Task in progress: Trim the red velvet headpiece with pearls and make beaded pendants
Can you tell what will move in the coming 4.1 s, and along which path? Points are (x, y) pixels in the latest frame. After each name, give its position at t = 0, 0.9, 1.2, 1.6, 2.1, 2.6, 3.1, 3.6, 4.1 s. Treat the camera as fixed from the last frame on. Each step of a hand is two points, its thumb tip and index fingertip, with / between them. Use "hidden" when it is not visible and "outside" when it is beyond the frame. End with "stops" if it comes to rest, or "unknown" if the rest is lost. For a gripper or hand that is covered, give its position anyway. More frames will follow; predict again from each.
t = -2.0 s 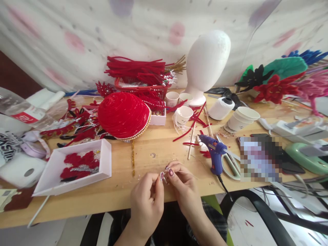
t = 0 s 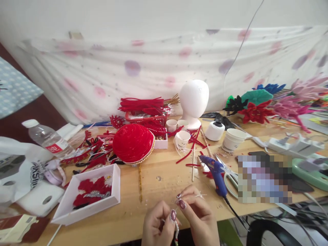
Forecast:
white thread with small beads: (177, 215) (178, 227) (171, 205) (173, 197) (174, 193) (181, 193) (183, 198) (184, 203) (178, 202)
right hand: (180, 201)/(178, 208) (191, 197)/(187, 200) (166, 209)/(163, 204) (175, 195)/(177, 207) (178, 184)/(186, 201) (182, 188)/(187, 202) (184, 182)/(187, 204) (179, 187)/(186, 208) (179, 187)/(184, 211)

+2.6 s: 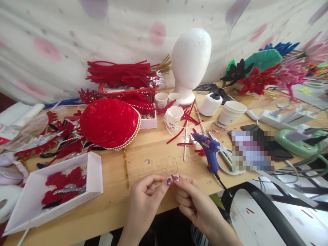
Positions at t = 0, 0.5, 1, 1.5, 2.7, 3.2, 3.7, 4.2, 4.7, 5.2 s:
white thread with small beads: (172, 179) (174, 185) (176, 190) (169, 190) (168, 186) (168, 180) (168, 172) (170, 175) (164, 171) (163, 171)
left hand: (168, 178)/(166, 186) (170, 182)/(168, 190) (173, 183)/(175, 197) (172, 185)/(171, 196) unknown
right hand: (173, 177)/(179, 187) (176, 170)/(179, 188) (170, 175)/(177, 193) (170, 176)/(175, 195) (171, 176)/(173, 196) (170, 175)/(171, 193) (174, 171)/(175, 180) (170, 168)/(168, 181) (168, 171)/(167, 180) (170, 178)/(172, 183)

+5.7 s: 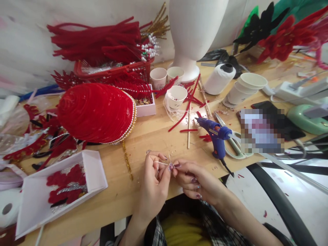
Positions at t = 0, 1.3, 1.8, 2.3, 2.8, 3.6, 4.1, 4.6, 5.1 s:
white thread with small beads: (168, 164) (171, 175) (184, 170) (175, 167) (172, 174) (168, 169) (167, 170) (168, 165) (170, 164)
left hand: (169, 164)/(163, 164) (162, 151)/(155, 164) (164, 135)/(162, 124) (170, 173)/(175, 176) (171, 180)/(169, 186) (157, 179)/(165, 177) (158, 180)/(167, 177) (163, 176)/(167, 171) (164, 174)/(170, 171)
right hand: (175, 166)/(176, 173) (176, 180)/(176, 193) (190, 178)/(188, 191) (177, 172)/(177, 184) (176, 179)/(176, 193) (168, 178)/(168, 185) (169, 174)/(170, 182) (174, 172)/(169, 174) (175, 168)/(171, 169)

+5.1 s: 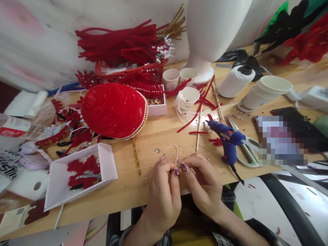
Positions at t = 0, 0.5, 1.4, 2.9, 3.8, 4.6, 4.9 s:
white thread with small beads: (178, 164) (179, 162) (181, 151) (187, 158) (179, 164) (177, 158) (176, 158)
left hand: (172, 173)/(178, 170) (172, 168)/(178, 169) (172, 158)/(180, 155) (185, 155)/(181, 170) (165, 158)/(164, 149) (169, 159)/(173, 161) (168, 160)/(172, 165)
right hand: (183, 168)/(179, 168) (184, 161)/(182, 165) (183, 150)/(179, 161) (195, 149)/(187, 158) (190, 149)/(184, 160) (181, 151)/(182, 162) (180, 150)/(181, 162)

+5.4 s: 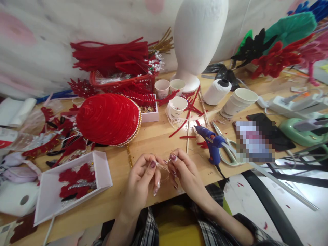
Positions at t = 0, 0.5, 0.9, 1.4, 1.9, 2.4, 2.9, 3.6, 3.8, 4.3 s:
white thread with small beads: (165, 165) (166, 164) (165, 166) (163, 170) (167, 167) (169, 172) (170, 177) (172, 175) (171, 175) (168, 165)
left hand: (155, 160)/(157, 166) (162, 162)/(162, 173) (161, 164)/(161, 176) (160, 163)/(147, 180) (164, 157)/(153, 177) (171, 159)/(163, 176) (171, 164)/(150, 181) (173, 164)/(150, 180) (171, 160)/(151, 177) (170, 171)/(155, 182)
right hand: (170, 154)/(173, 165) (171, 154)/(170, 164) (167, 158)/(168, 165) (167, 162)/(172, 178) (172, 160)/(179, 178) (162, 179)/(173, 191) (170, 171)/(182, 189) (172, 168)/(181, 181) (172, 166)/(181, 181) (173, 162)/(173, 170)

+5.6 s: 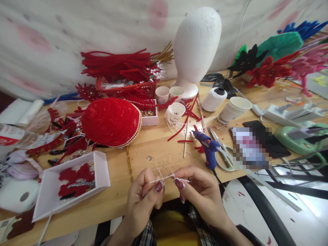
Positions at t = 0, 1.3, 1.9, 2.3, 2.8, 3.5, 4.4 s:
white thread with small beads: (170, 177) (172, 170) (172, 169) (167, 171) (159, 175) (152, 169) (152, 173)
left hand: (158, 182)/(147, 197) (161, 175)/(160, 189) (156, 175)/(165, 173) (155, 165)/(160, 162) (147, 162)/(151, 160) (143, 160)/(146, 156) (139, 160)/(141, 157)
right hand: (174, 180)/(172, 179) (179, 167)/(178, 172) (181, 168)/(177, 173) (174, 175)/(172, 181) (168, 178)/(166, 179) (221, 160)/(240, 167) (225, 153)/(226, 155)

